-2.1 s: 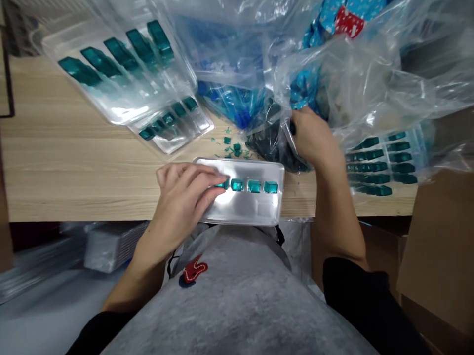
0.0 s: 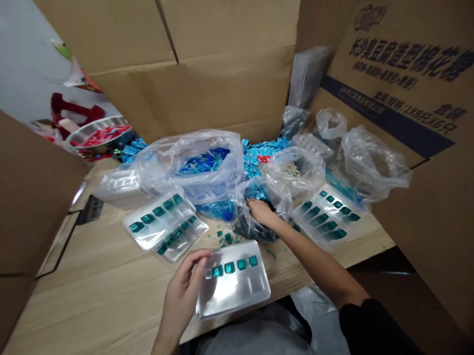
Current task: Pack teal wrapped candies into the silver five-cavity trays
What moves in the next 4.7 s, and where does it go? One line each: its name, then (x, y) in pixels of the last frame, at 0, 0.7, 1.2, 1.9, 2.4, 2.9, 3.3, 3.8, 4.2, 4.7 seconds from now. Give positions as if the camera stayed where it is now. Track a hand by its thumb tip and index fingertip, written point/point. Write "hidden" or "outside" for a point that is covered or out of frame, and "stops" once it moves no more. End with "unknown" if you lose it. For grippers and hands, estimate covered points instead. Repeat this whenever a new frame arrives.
silver five-cavity tray: (233, 279) (233, 279) (233, 279) (233, 279) (233, 279) (233, 279) (233, 279) (228, 277) (213, 281) (151, 257)
teal wrapped candy: (218, 271) (218, 271) (218, 271) (218, 271) (218, 271) (218, 271) (218, 271) (210, 271) (186, 267) hidden
teal wrapped candy: hidden (254, 212) (220, 252) (210, 254) (205, 265) (201, 275) (201, 275) (198, 275) (171, 270) hidden
left hand: (206, 259)/(209, 255) (224, 239)/(228, 230) (217, 251)/(219, 240) (157, 268)/(164, 258) (152, 282)/(158, 276) (221, 299)/(224, 317) (224, 301)/(221, 315) (221, 308)/(227, 310) (190, 304)/(190, 330) (150, 289)/(136, 309)
right hand: (243, 211)/(244, 206) (253, 204)/(252, 204) (227, 251)/(221, 243) (207, 264)/(199, 258) (195, 283)/(199, 288) (254, 211)/(248, 209) (249, 210)/(245, 210) (248, 207)/(245, 203) (249, 210)/(244, 205) (252, 218)/(246, 213)

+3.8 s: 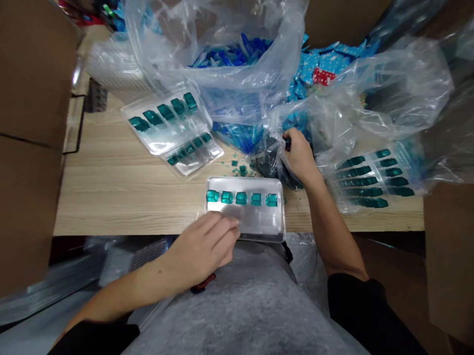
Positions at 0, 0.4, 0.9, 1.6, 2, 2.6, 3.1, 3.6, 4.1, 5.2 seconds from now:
silver five-cavity tray: (244, 208) (229, 207) (157, 160) (410, 187) (393, 176) (395, 172) stops
teal wrapped candy: (227, 197) (201, 185) hidden hidden hidden hidden hidden hidden hidden hidden
teal wrapped candy: (213, 196) (184, 183) hidden hidden hidden hidden hidden hidden hidden hidden
handful of teal candies: hidden hidden hidden hidden hidden hidden (293, 138) (294, 176) (281, 192) (262, 197)
left hand: (233, 233)/(238, 236) (202, 221)/(201, 244) (155, 196)/(137, 212) (257, 209)/(269, 203) (239, 198)/(243, 188) (224, 200)/(231, 191) (207, 198)/(213, 191) (255, 189)/(263, 165) (249, 200)/(262, 184) (219, 188)/(222, 180)
right hand: (279, 145)/(277, 139) (280, 148)/(274, 141) (301, 152)/(291, 145) (467, 206)/outside (424, 194)/(439, 188) (280, 157)/(276, 143) (289, 147)/(284, 139) (287, 168)/(291, 158) (268, 188)/(276, 176) (239, 198)/(232, 192)

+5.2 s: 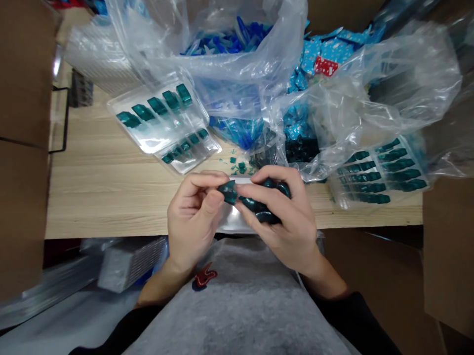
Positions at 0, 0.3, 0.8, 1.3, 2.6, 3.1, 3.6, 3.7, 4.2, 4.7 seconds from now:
handful of teal candies: (267, 200) (264, 198) (288, 196) (284, 199) (284, 204) (279, 198) (270, 194) (268, 192) (269, 201) (305, 190)
teal wrapped candy: (229, 191) (231, 191) (206, 192) (212, 196) (221, 196) (221, 196) (221, 196) hidden hidden hidden
left hand: (219, 191)/(222, 182) (218, 191)/(219, 182) (205, 198)/(209, 188) (214, 200)/(211, 192) (234, 163)/(238, 156) (267, 209)/(273, 189) (258, 185)/(261, 180) (248, 180)/(249, 172) (244, 189)/(250, 177) (246, 189)/(256, 186)
right hand: (241, 201)/(233, 195) (238, 202)/(237, 207) (275, 192)/(281, 193) (274, 190)/(280, 192) (279, 185)/(278, 192) (299, 161)/(247, 174) (287, 158)/(250, 166) (273, 167)/(258, 167) (254, 187)/(254, 182) (308, 172)/(305, 169)

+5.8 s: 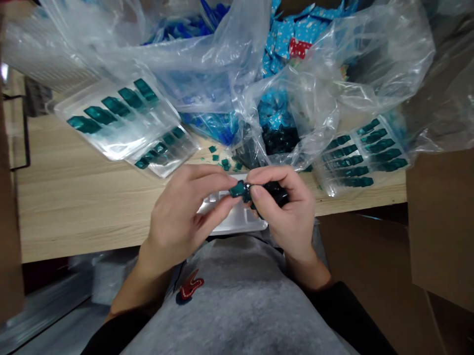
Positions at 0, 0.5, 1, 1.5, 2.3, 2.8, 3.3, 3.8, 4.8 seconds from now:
handful of teal candies: (269, 197) (257, 208) (237, 212) (233, 212) (223, 231) (265, 196) (274, 197) (261, 196) (276, 203)
teal wrapped candy: (238, 189) (218, 207) (190, 204) (190, 206) (189, 209) (183, 200) (206, 197) (208, 196) hidden
teal wrapped candy: hidden hidden hidden hidden hidden hidden hidden (227, 217) (210, 201)
left hand: (236, 198)/(239, 186) (203, 203)/(200, 207) (193, 209)/(187, 198) (206, 224)/(219, 201) (194, 214)/(187, 194) (183, 206)/(181, 192) (208, 205)/(208, 196) (209, 202)/(214, 189) (210, 211)/(210, 200)
right hand: (247, 185)/(251, 185) (260, 178)/(262, 186) (199, 218)/(198, 213) (200, 207)/(205, 216) (191, 249)/(177, 224) (239, 193)/(236, 170) (262, 183)/(256, 180) (243, 190)/(244, 178) (262, 197)/(258, 187)

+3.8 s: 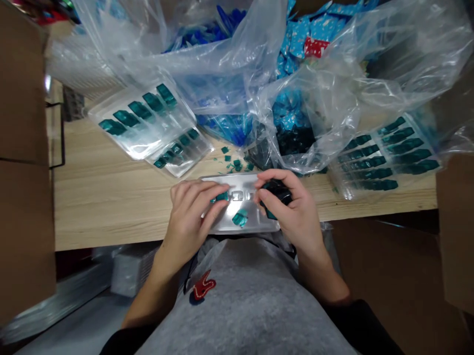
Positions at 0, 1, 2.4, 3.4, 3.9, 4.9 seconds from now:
handful of teal candies: (276, 197) (291, 206) (270, 208) (278, 213) (271, 214) (266, 197)
teal wrapped candy: (240, 218) (225, 201) hidden hidden hidden (236, 196)
teal wrapped candy: hidden hidden hidden (247, 212) (235, 207) (249, 196)
left hand: (222, 202)/(228, 189) (224, 211)/(225, 201) (245, 201)/(253, 200) (242, 210)/(246, 204) (235, 206)/(242, 198) (205, 203)/(215, 192)
right hand: (257, 191)/(259, 180) (275, 199)/(272, 189) (250, 213)/(253, 177) (256, 210)/(251, 207) (244, 217)/(242, 203) (253, 201)/(244, 192)

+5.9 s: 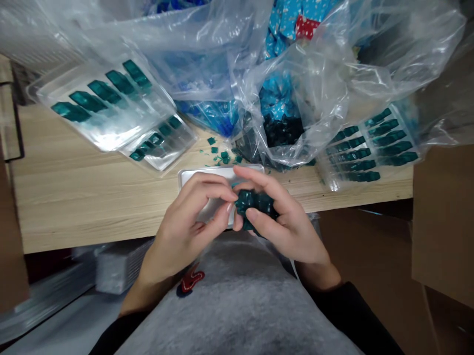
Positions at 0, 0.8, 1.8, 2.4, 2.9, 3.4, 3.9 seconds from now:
handful of teal candies: (256, 209) (242, 215) (285, 208) (247, 215) (278, 196) (285, 190) (266, 239)
teal wrapped candy: hidden hidden (182, 213) (211, 212) (255, 189) stops
left hand: (228, 203)/(239, 199) (215, 195)/(221, 195) (168, 205)/(181, 198) (205, 208)/(206, 202) (153, 187)/(156, 178) (219, 234)/(226, 228) (253, 227)/(258, 209)
right hand: (243, 212)/(229, 165) (237, 212)/(213, 175) (272, 190)/(271, 189) (209, 225)/(207, 208) (257, 196)/(256, 189) (261, 185)/(259, 176) (284, 221)/(238, 161)

